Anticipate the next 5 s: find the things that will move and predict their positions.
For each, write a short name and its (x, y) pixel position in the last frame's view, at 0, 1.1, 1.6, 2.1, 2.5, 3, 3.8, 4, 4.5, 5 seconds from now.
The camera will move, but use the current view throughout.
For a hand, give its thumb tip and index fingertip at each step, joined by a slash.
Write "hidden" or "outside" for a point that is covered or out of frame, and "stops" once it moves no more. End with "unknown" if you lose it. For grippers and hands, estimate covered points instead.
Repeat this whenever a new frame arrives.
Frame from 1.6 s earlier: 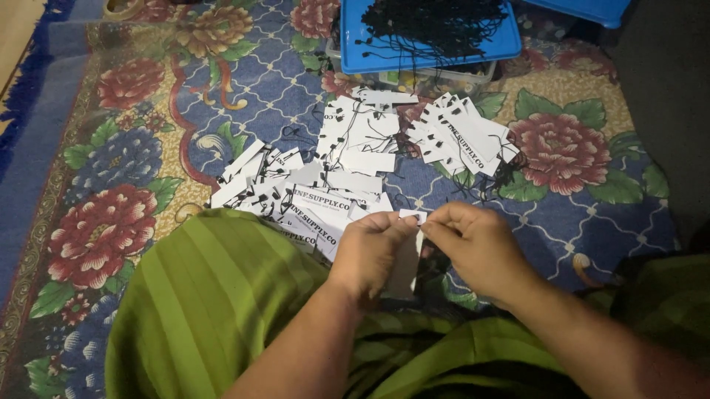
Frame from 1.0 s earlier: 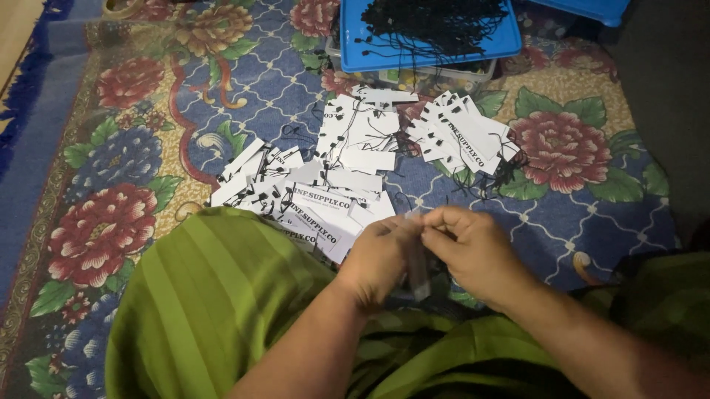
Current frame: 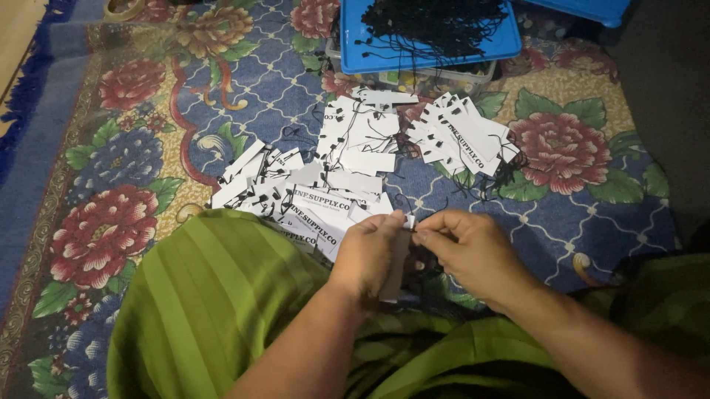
white paper tag with black string: (397, 257) (414, 274) (405, 269) (324, 205) (333, 204) (345, 201) stops
white paper tag with black string: (464, 142) (464, 142) (464, 142) (464, 142) (466, 154) (402, 221) (411, 237) (410, 259) (409, 269) (404, 262)
left hand: (401, 213)/(407, 227) (410, 226)/(413, 228) (413, 241)/(409, 242) (363, 219)/(334, 194) (373, 219)/(358, 196) (383, 207)/(387, 197) (411, 215)/(418, 220) (435, 212)/(431, 228) (412, 227)/(419, 224) (405, 226)/(402, 225)
right hand: (424, 239)/(418, 236) (425, 233)/(421, 237) (435, 236)/(425, 235) (478, 184)/(481, 157) (473, 187)/(478, 183) (396, 253)/(405, 255) (424, 235)/(418, 228) (423, 238)/(418, 234) (420, 243)/(419, 243) (422, 235)/(418, 233)

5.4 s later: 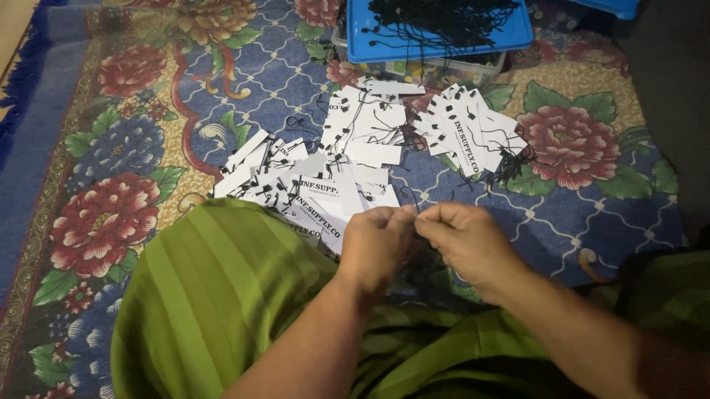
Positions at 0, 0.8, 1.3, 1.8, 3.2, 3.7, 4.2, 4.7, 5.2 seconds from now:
left hand: (408, 212)/(414, 224) (403, 215)/(399, 212) (407, 212)/(403, 219) (403, 212)/(410, 217) (418, 209)/(418, 227) (399, 206)/(405, 214) (413, 210)/(423, 233) (412, 215)/(413, 224) (400, 221)/(407, 231)
right hand: (420, 225)/(417, 228) (419, 226)/(414, 231) (420, 223)/(413, 230) (421, 226)/(418, 226) (418, 228)/(419, 233) (422, 227)/(417, 231) (415, 236)/(412, 242) (428, 225)/(421, 224) (413, 235)/(411, 222)

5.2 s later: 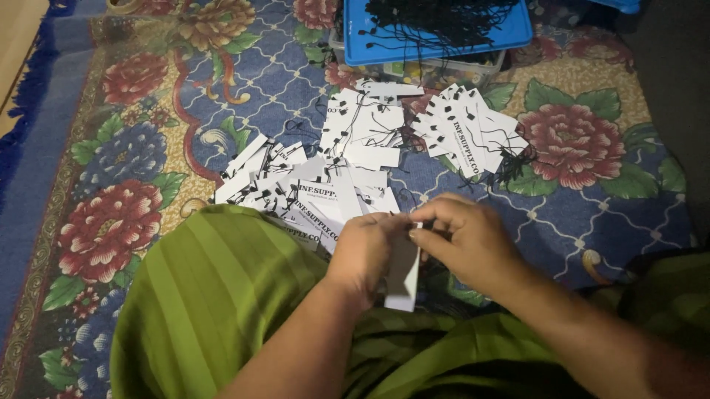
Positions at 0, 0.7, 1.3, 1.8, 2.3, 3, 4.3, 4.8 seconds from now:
white paper tag with black string: (404, 265) (417, 261) (353, 220) (360, 208) stops
white paper tag with black string: (464, 142) (464, 142) (464, 142) (453, 176) (404, 234) (384, 232) (392, 258) (402, 262)
left hand: (401, 222)/(409, 231) (412, 225)/(415, 224) (350, 210)/(342, 197) (369, 209)/(359, 198) (395, 211)/(414, 215) (388, 201)/(395, 204) (404, 217)/(415, 229) (417, 208)/(423, 224)
right hand: (414, 236)/(412, 223) (433, 219)/(430, 223) (474, 188)/(489, 171) (467, 207)/(472, 205) (426, 214)/(433, 199) (431, 215)/(431, 220) (421, 225)/(419, 220) (411, 222)/(408, 228)

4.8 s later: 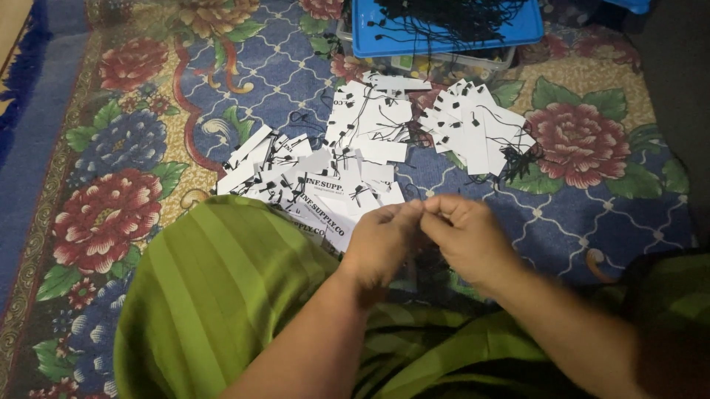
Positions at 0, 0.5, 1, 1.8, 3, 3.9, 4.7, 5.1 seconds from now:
white paper tag with black string: (408, 249) (407, 243) (412, 248) (408, 250) (423, 250) (403, 252) (406, 256) (396, 256)
left hand: (420, 199)/(424, 216) (408, 207)/(417, 217) (401, 198)/(408, 214) (406, 207)/(411, 211) (412, 213)/(415, 211) (420, 209)/(423, 224) (415, 212)/(414, 221) (411, 213)/(420, 222)
right hand: (413, 214)/(410, 219) (418, 220)/(420, 216) (423, 211)/(420, 209) (422, 216)/(419, 214) (418, 219)/(418, 211) (421, 222)/(416, 227) (415, 226)/(414, 226) (427, 221)/(421, 217)

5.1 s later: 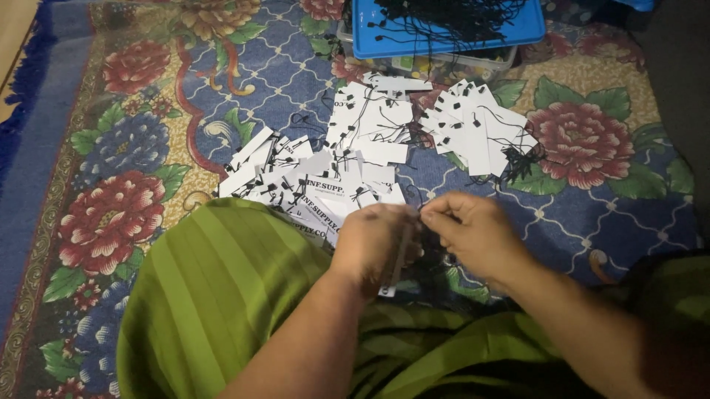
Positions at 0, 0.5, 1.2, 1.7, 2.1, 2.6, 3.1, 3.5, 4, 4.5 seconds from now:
white paper tag with black string: (397, 255) (404, 260) (408, 242) (327, 184) (332, 177) stops
white paper tag with black string: (478, 145) (478, 145) (478, 145) (478, 145) (462, 170) (420, 245) (403, 222) (419, 235) (433, 259) (420, 231)
left hand: (414, 212)/(423, 220) (413, 217)/(424, 215) (413, 223)/(417, 224) (365, 196)/(332, 177) (384, 192)/(372, 177) (419, 213)/(432, 215) (391, 180)/(403, 178) (417, 197)/(418, 191) (449, 217)/(454, 215) (413, 198)/(414, 188)
right hand: (429, 219)/(424, 215) (415, 228)/(413, 219) (434, 213)/(431, 205) (467, 195)/(462, 179) (472, 196)/(465, 182) (428, 198)/(429, 170) (457, 208)/(452, 218) (474, 240)/(474, 247) (448, 192)/(416, 187) (447, 201)/(439, 203)

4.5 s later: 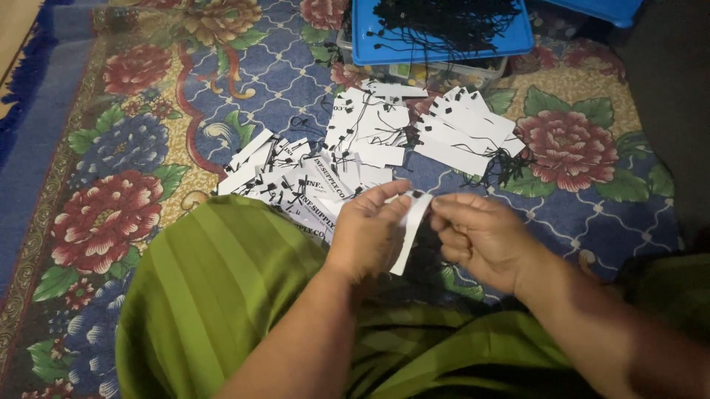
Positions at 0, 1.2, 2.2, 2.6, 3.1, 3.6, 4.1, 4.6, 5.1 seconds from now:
white paper tag with black string: (409, 231) (408, 243) (404, 233) (406, 242) (402, 236) (405, 252) (403, 246) (400, 251) (407, 252)
left hand: (403, 200)/(403, 192) (426, 204)/(423, 223) (406, 209)/(399, 203) (415, 210)/(418, 229) (405, 209)/(405, 217) (409, 209)/(418, 227) (402, 211)/(400, 214) (406, 215)/(410, 227) (419, 200)/(413, 217)
right hand: (434, 202)/(426, 205) (411, 223)/(414, 222) (420, 217)/(420, 218) (412, 219)/(416, 226) (419, 219)/(419, 224) (413, 227)/(412, 230) (421, 218)/(418, 219) (419, 223)/(417, 224) (413, 214)/(413, 222)

